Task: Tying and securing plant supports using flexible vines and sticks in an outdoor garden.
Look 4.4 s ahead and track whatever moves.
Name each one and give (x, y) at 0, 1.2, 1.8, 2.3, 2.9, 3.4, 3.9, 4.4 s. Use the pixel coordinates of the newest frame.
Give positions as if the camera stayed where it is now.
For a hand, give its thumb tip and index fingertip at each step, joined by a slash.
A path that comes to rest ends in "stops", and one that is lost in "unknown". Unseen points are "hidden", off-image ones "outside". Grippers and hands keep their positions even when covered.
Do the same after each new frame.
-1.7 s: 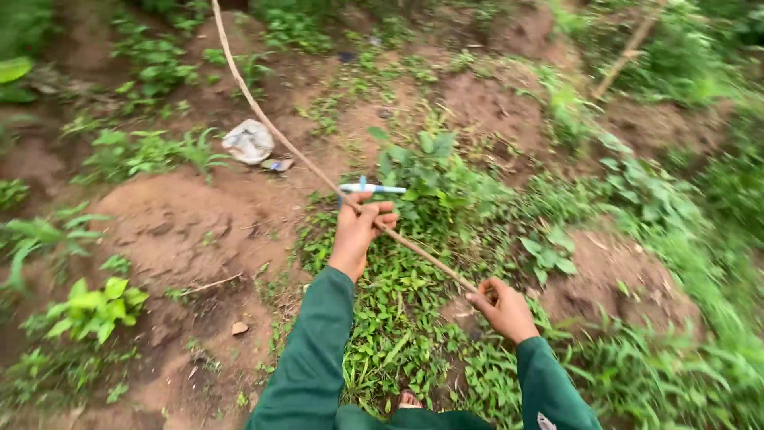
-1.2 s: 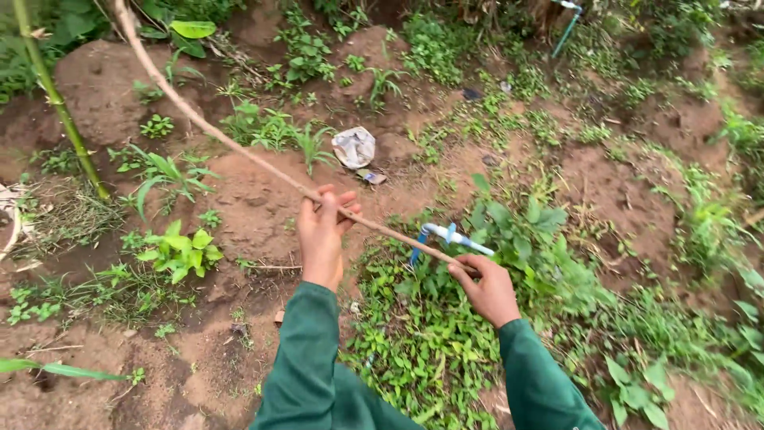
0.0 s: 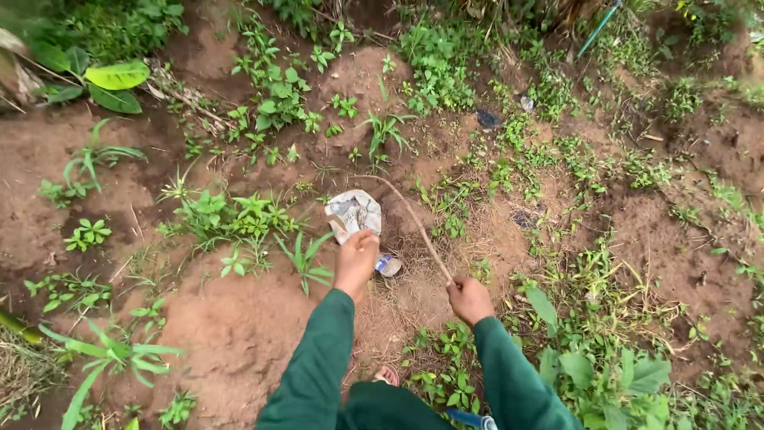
thin curved stick: (412, 215) (403, 169) (384, 165) (391, 189) (369, 153) (304, 52) outside outside
crumpled white plastic bag: (353, 214) (368, 200) (354, 202) (355, 191) (322, 146) (252, 22) (252, 7) (252, 7)
left hand: (375, 241)/(370, 232) (372, 106)/(370, 105) (355, 116)/(353, 116) (346, 137)/(344, 138) (332, 112)/(330, 113) (316, 92)/(313, 93) (290, 53)/(288, 52) outside/(380, 1)
right hand: (448, 281)/(450, 282) (426, 166)/(430, 166) (414, 172)/(417, 176) (415, 198)/(423, 203) (402, 157)/(397, 160) (349, 79)/(346, 80) (357, 44)/(350, 45) (426, 39)/(421, 45)

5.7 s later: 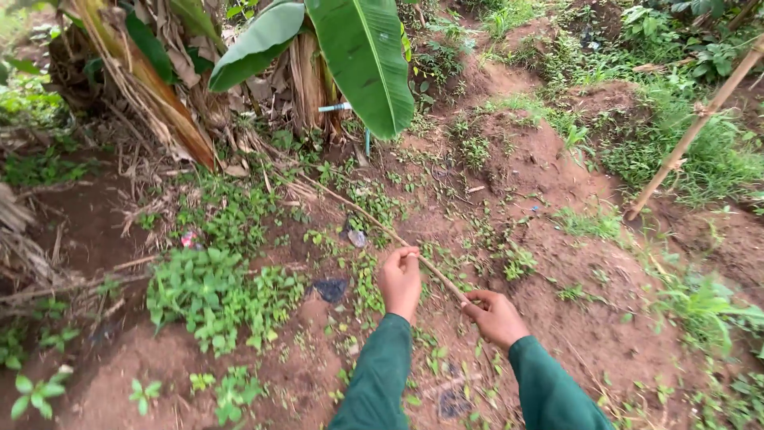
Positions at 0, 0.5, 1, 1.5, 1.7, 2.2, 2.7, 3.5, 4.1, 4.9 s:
thin curved stick: (380, 225) (357, 139) (543, 152) (636, 138) (639, 136) (685, 144) (730, 250) outside outside hidden
left hand: (411, 252)/(415, 249) (393, 155)/(390, 159) (510, 124)/(499, 128) (581, 111)/(589, 111) (599, 96)/(606, 98) (642, 107)/(643, 110) (698, 183)/(685, 185) outside/(761, 385) outside unknown
right hand: (462, 303)/(461, 300) (428, 197)/(431, 198) (574, 188)/(576, 198) (632, 184)/(636, 188) (628, 172)/(631, 176) (648, 174)/(648, 185) (648, 264)/(651, 276) outside outside unknown

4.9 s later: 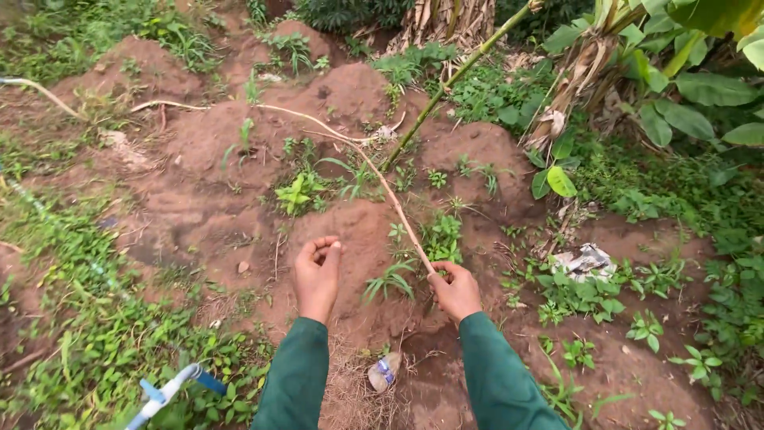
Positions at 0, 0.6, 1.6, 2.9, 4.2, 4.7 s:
thin curved stick: (364, 158) (390, 96) (358, 120) (465, 136) (13, 75) outside
left hand: (335, 246)/(335, 242) (386, 151)/(387, 153) (352, 130)/(356, 136) (418, 149)/(424, 156) (9, 84)/(22, 87) outside
right hand: (430, 276)/(428, 268) (429, 189)/(431, 191) (397, 184)/(399, 186) (464, 210)/(468, 214) (110, 104)/(115, 107) outside

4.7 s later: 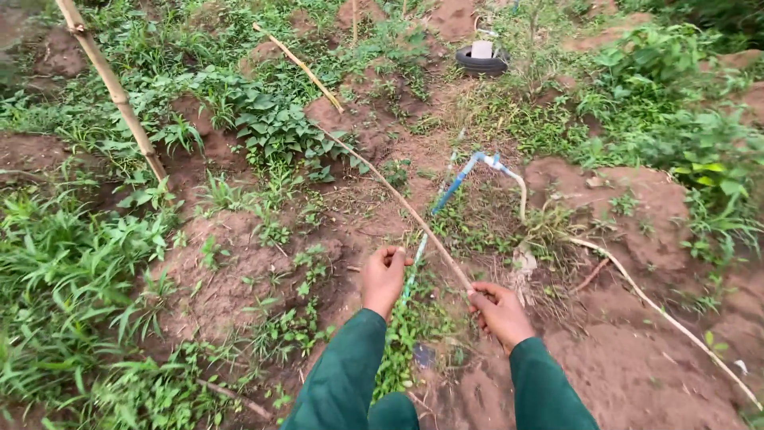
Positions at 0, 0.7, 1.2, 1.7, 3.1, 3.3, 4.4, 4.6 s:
thin curved stick: (396, 195) (387, 70) (404, 35) (395, 1) outside outside outside outside
left hand: (403, 250)/(406, 256) (422, 125)/(420, 127) (427, 77)/(428, 76) (430, 43)/(428, 46) outside outside outside outside
right hand: (469, 294)/(466, 290) (434, 150)/(434, 150) (437, 98)/(438, 100) (437, 51)/(438, 57) outside/(459, 4) outside outside outside

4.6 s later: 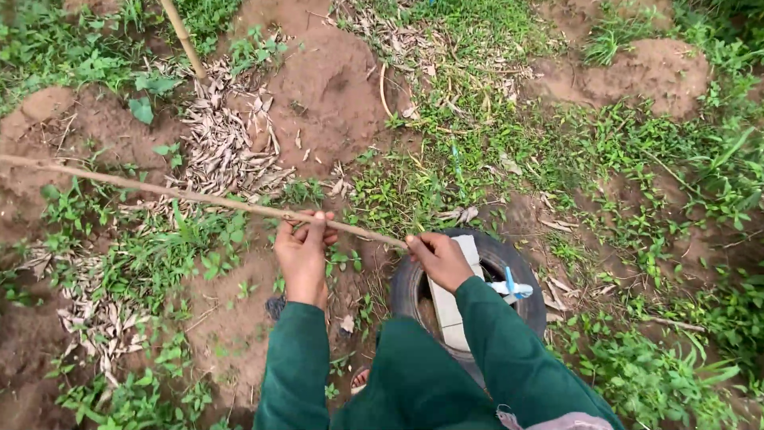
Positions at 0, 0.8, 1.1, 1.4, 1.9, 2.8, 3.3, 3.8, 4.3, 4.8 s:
thin curved stick: (203, 198) outside outside outside outside outside (499, 4) (484, 14) (489, 11) outside
left hand: (319, 217)/(313, 213) (381, 14)/(382, 13) outside outside outside outside outside outside outside outside
right hand: (407, 242)/(409, 257) (417, 56)/(419, 59) (442, 17)/(442, 20) (468, 3)/(468, 8) outside (519, 16)/(519, 19) (504, 13)/(505, 16) (489, 19)/(491, 23) (503, 14)/(503, 18) (511, 2)/(510, 8)

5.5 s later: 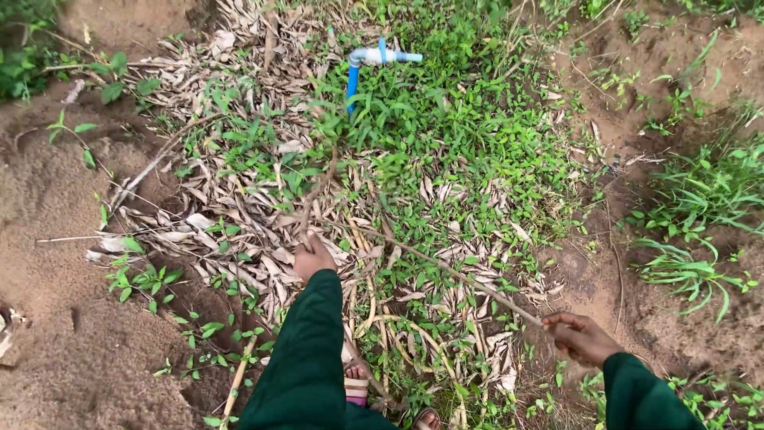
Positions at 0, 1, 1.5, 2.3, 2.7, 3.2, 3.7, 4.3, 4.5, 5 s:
thin curved stick: (442, 265) (442, 172) (371, 181) (201, 140) (44, 159) outside (112, 186) (97, 254) (89, 253) (67, 252)
thick crooked stick: (306, 233) outside outside outside outside hidden (107, 107) (212, 155) (240, 169) (217, 170)
left hand: (312, 236)/(310, 248) outside/(55, 320) outside/(3, 371) outside outside outside (116, 232)/(136, 231) (111, 291)/(110, 285) (95, 313)/(97, 307) (98, 278)/(101, 274)
right hand: (546, 333)/(539, 326) (546, 278)/(544, 268) (450, 253)/(455, 240) (293, 198)/(299, 202) (187, 222)/(203, 202) outside (175, 185)/(186, 184) (246, 201)/(267, 198) (275, 215)/(292, 214) (271, 187)/(287, 188)

